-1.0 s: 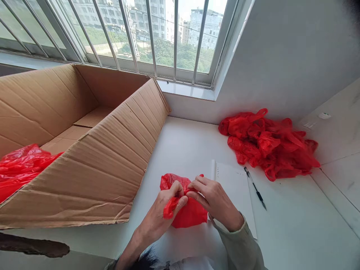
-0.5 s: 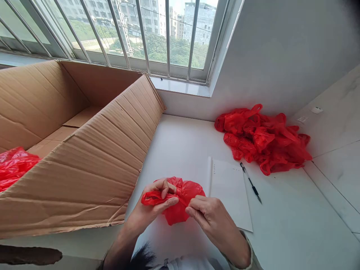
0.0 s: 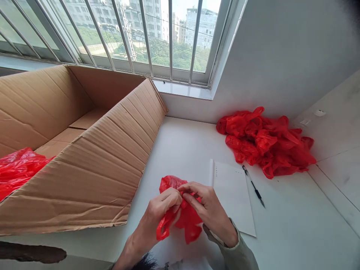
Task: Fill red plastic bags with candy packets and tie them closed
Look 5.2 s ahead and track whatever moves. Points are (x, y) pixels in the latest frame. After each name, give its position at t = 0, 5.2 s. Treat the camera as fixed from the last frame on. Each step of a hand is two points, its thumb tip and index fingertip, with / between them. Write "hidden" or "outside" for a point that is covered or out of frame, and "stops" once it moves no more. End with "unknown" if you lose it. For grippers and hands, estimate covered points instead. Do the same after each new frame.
red plastic bag: (181, 210) (231, 127)
left hand: (179, 205)/(174, 216) (177, 186)/(172, 171)

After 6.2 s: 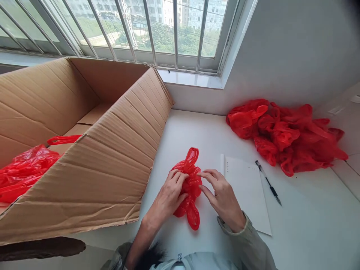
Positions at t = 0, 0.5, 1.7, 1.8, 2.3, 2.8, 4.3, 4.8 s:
red plastic bag: (187, 186) (192, 180) (197, 187) (197, 187) (193, 190) (195, 198) (187, 198) (192, 187)
left hand: (183, 190)/(193, 180) (180, 177)/(186, 177) (187, 192)/(194, 181) (186, 190)/(195, 182) (149, 181)/(156, 177) (197, 264)/(208, 238) unknown
right hand: (202, 186)/(195, 177) (208, 174)/(204, 176) (211, 189)/(200, 175) (211, 189)/(197, 178) (234, 178)/(234, 171) (233, 185)/(236, 176) (222, 201)/(222, 194) (214, 173)/(217, 168)

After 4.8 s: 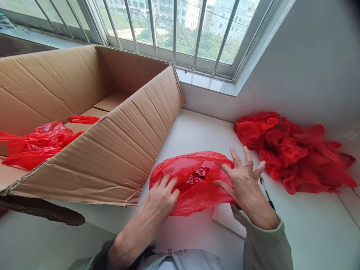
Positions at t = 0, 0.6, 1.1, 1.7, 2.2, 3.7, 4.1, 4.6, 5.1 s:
red plastic bag: (192, 184) (189, 177) (193, 178) (196, 179) (194, 180) (198, 180) (201, 178) (194, 175) (194, 174)
red candy packets: (196, 177) (196, 177) (196, 178) (199, 185) (203, 182) (197, 176) stops
left hand: (172, 194)/(174, 199) (165, 182)/(170, 176) (189, 189)/(192, 176) (175, 183)/(190, 173) unknown
right hand: (215, 174)/(219, 169) (211, 190)/(224, 198) (205, 180)/(196, 171) (219, 180)/(214, 187) (219, 172)/(213, 171) (230, 185)/(231, 175) (245, 175)/(253, 163) (207, 180)/(204, 178) (218, 177)/(211, 167)

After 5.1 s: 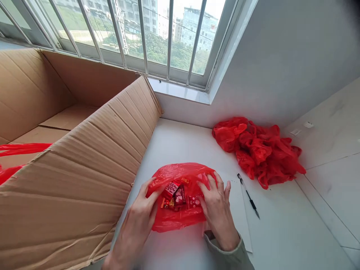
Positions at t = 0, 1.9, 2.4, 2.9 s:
red plastic bag: (180, 196) hidden (205, 223) (213, 194)
red candy packets: (178, 197) hidden (233, 224) (231, 196)

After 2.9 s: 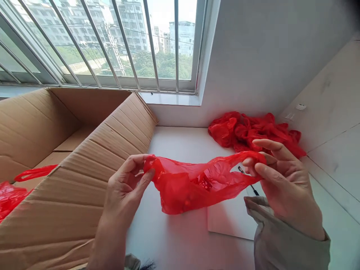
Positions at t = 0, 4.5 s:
red plastic bag: (194, 184) (186, 169)
left hand: (156, 168)/(154, 160) (188, 153)/(179, 154)
right hand: (254, 163)/(253, 144) (189, 157)/(188, 149)

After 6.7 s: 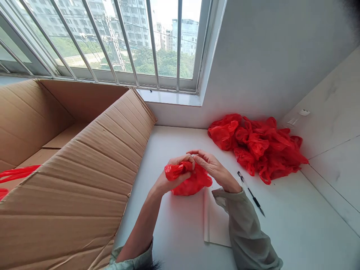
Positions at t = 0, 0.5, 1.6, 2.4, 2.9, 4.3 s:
red plastic bag: (190, 179) (194, 179) (196, 165) (186, 178) (187, 179) (191, 174)
left hand: (190, 175)/(191, 173) (187, 165)/(192, 168) (176, 161)/(163, 175) (177, 149)/(182, 170) (183, 150)/(175, 166) (191, 167)/(187, 171)
right hand: (194, 156)/(187, 156) (193, 160)/(186, 155) (218, 149)/(215, 150) (201, 153)/(200, 155) (201, 155)/(201, 156) (198, 157)/(202, 168)

